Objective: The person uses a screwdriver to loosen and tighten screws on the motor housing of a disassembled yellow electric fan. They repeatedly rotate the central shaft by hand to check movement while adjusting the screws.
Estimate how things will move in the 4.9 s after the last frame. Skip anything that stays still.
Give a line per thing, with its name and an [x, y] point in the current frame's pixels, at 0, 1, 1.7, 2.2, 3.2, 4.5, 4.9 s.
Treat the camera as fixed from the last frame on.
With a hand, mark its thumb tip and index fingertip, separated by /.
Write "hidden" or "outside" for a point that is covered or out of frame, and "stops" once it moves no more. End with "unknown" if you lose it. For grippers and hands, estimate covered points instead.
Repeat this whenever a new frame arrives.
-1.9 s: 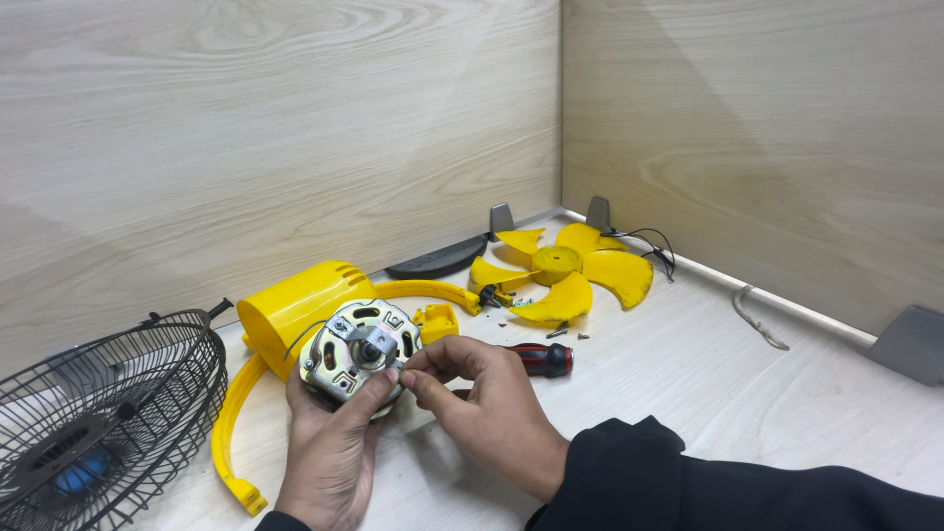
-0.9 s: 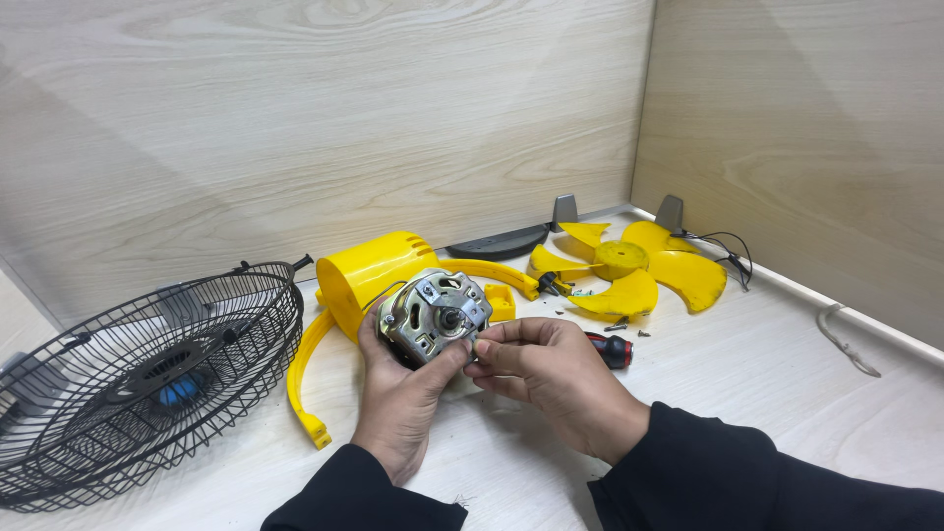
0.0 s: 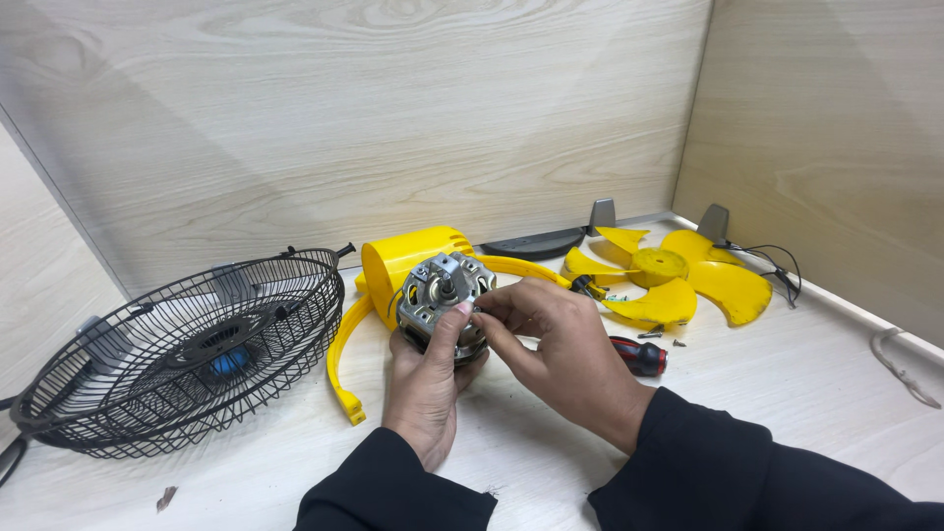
small metal screw: [474, 311] [476, 312] [475, 312] [486, 316] [480, 308] [471, 411] [477, 395]
left hand: [460, 306]/[456, 304] [463, 312]/[438, 307] [462, 312]/[441, 306] [467, 317]/[445, 306] [465, 311]/[447, 306] [454, 308]/[434, 303] [464, 315]/[429, 304]
right hand: [481, 324]/[481, 306] [486, 327]/[489, 309] [488, 325]/[489, 309] [490, 324]/[501, 311] [490, 323]/[484, 304] [488, 416]/[481, 386] [491, 403]/[488, 394]

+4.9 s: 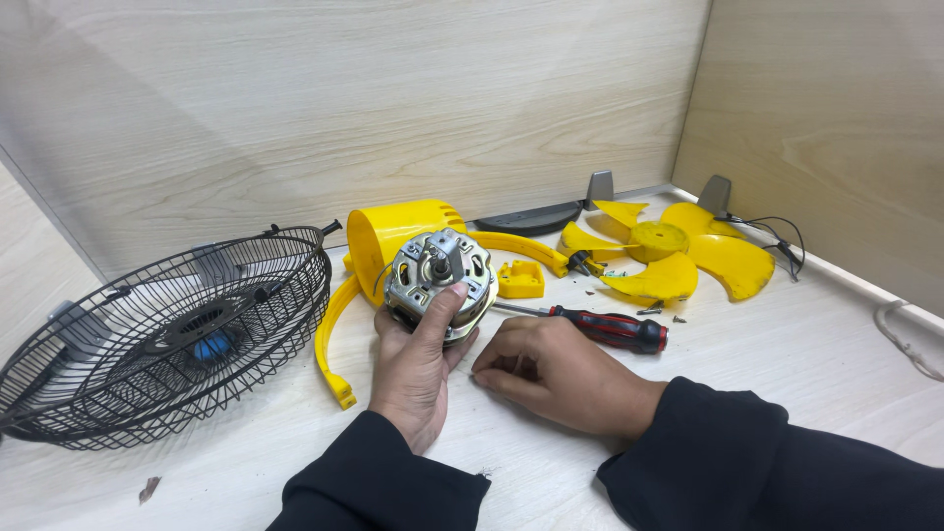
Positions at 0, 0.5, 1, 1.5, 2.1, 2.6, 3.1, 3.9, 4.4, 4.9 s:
screwdriver with black and red handle: [578, 320] [578, 320] [578, 320] [578, 320] [578, 320] [578, 320] [567, 317] [609, 180] [601, 162] [506, 206]
small metal screw: [472, 375] [492, 291] [484, 294] [480, 294] [475, 289] [474, 281] hidden hidden hidden hidden
left hand: [457, 293]/[421, 282] [467, 303]/[422, 283] [470, 304]/[424, 281] [468, 302]/[422, 280] [460, 290]/[437, 285] [448, 280]/[466, 283] [437, 280]/[448, 281] [428, 279]/[444, 286] [436, 280]/[439, 282] [437, 277]/[441, 275]
right hand: [486, 382]/[483, 373] [509, 301]/[496, 284] [502, 307]/[491, 289] [498, 311]/[487, 290] [484, 297]/[482, 283] [483, 292]/[479, 262] [558, 337]/[582, 304] [624, 208]/[638, 185] [652, 178]/[612, 197] [488, 261]/[511, 272]

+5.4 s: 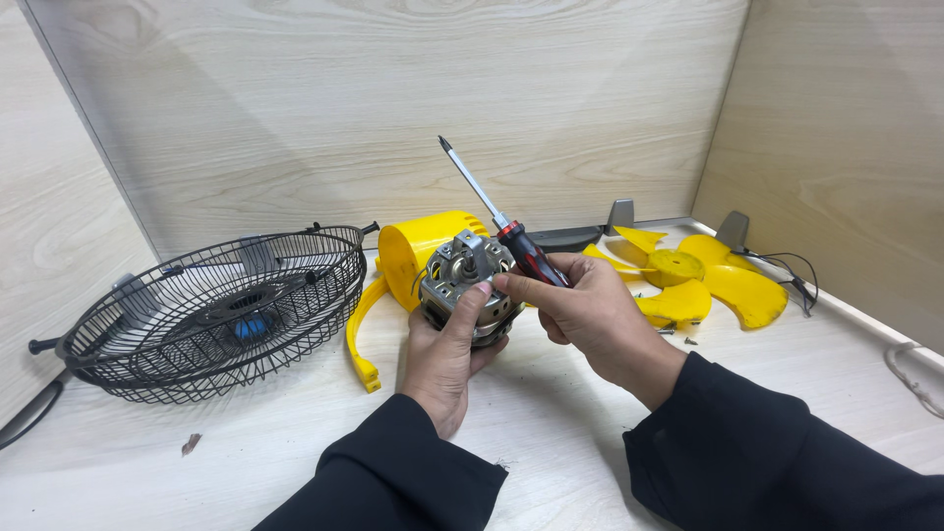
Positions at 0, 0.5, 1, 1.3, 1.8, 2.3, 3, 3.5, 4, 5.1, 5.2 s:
screwdriver with black and red handle: [513, 237] [520, 238] [511, 250] [517, 241] [522, 249] [525, 249] [525, 253] [529, 243] [541, 236] [539, 231] [537, 229]
left hand: [481, 288]/[463, 289] [489, 292]/[463, 286] [491, 292]/[459, 284] [497, 296]/[457, 286] [506, 300]/[457, 288] [502, 298]/[460, 288] [490, 286]/[479, 282] [497, 292]/[466, 286] [503, 300]/[465, 292] [498, 286]/[492, 283] [498, 284]/[497, 285]
right hand: [502, 285]/[515, 294] [509, 287]/[515, 293] [512, 295]/[518, 294] [516, 288]/[523, 294] [526, 293]/[539, 307] [520, 294]/[526, 296] [516, 293]/[526, 309] [520, 283]/[529, 298] [523, 280]/[531, 290] [522, 272]/[522, 283] [524, 265]/[527, 284]

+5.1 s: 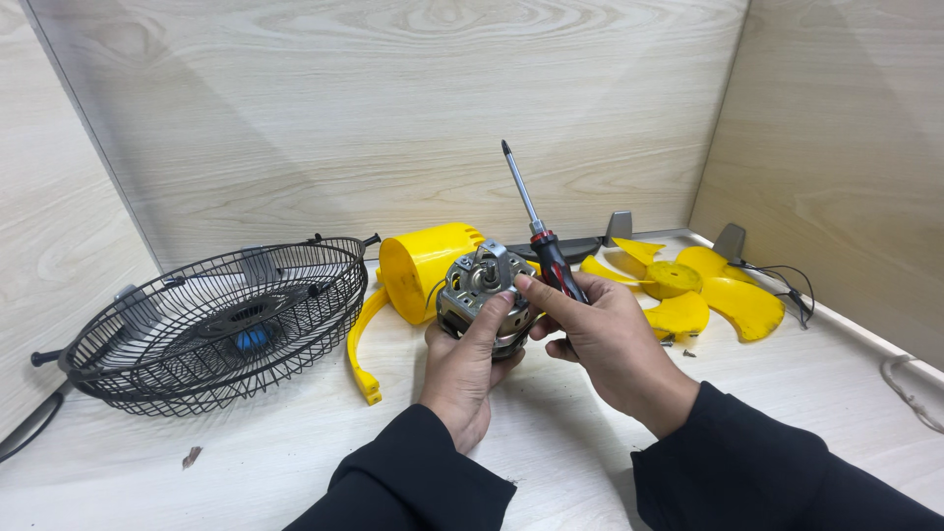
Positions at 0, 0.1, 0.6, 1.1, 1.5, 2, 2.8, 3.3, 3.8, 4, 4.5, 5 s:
silver metal fan motor: [485, 298] [486, 297] [467, 291] [459, 296] stops
screwdriver with black and red handle: [546, 246] [543, 244] [621, 224] [663, 174] [640, 172] [640, 178] [637, 189] [627, 250] [604, 316] [597, 326] [645, 350] [645, 350]
small metal screw: hidden hidden hidden hidden [513, 281] [519, 294] [516, 299] [516, 317] [511, 365] [500, 366] [489, 374] [488, 374]
left hand: [503, 299]/[496, 295] [503, 297]/[501, 297] [481, 292]/[468, 286] [480, 299]/[447, 303] [482, 301]/[444, 302] [486, 302]/[444, 302] [485, 302]/[444, 302] [475, 297]/[453, 296] stops
right hand: [528, 285]/[527, 296] [529, 278]/[531, 296] [638, 224]/[634, 213] [686, 130]/[692, 130] [646, 128]/[651, 111] [637, 134]/[642, 124] [631, 143]/[641, 136] [663, 197]/[661, 210] [632, 271]/[642, 288] [619, 296]/[656, 302] [609, 321]/[666, 318] [498, 392]/[493, 372]

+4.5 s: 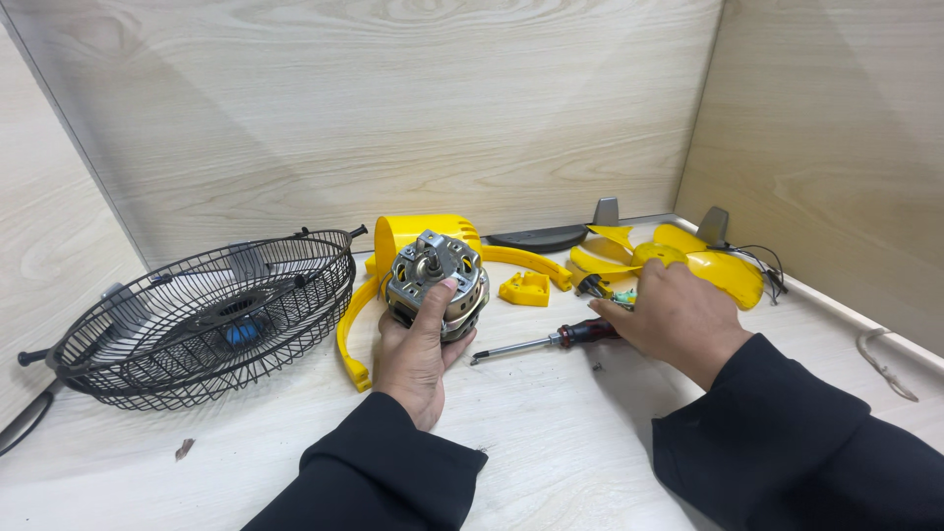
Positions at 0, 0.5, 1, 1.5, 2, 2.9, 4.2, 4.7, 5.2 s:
silver metal fan motor: [435, 285] [441, 284] [447, 288] [447, 286] [450, 290] stops
small metal screw: [475, 361] [473, 361] [484, 325] [496, 285] [494, 294] [489, 306] [489, 299] [485, 303] [492, 298]
left hand: [450, 287]/[433, 286] [455, 290]/[439, 283] [462, 292]/[434, 289] [468, 296]/[427, 285] [471, 304]/[427, 281] stops
right hand: [592, 307]/[650, 302] [483, 379]/[479, 360] [477, 381]/[475, 369] [496, 297]/[498, 278] [504, 305]/[503, 290] [498, 315]/[500, 306] [498, 311]/[492, 299] [496, 312]/[489, 301] [498, 308]/[500, 302]

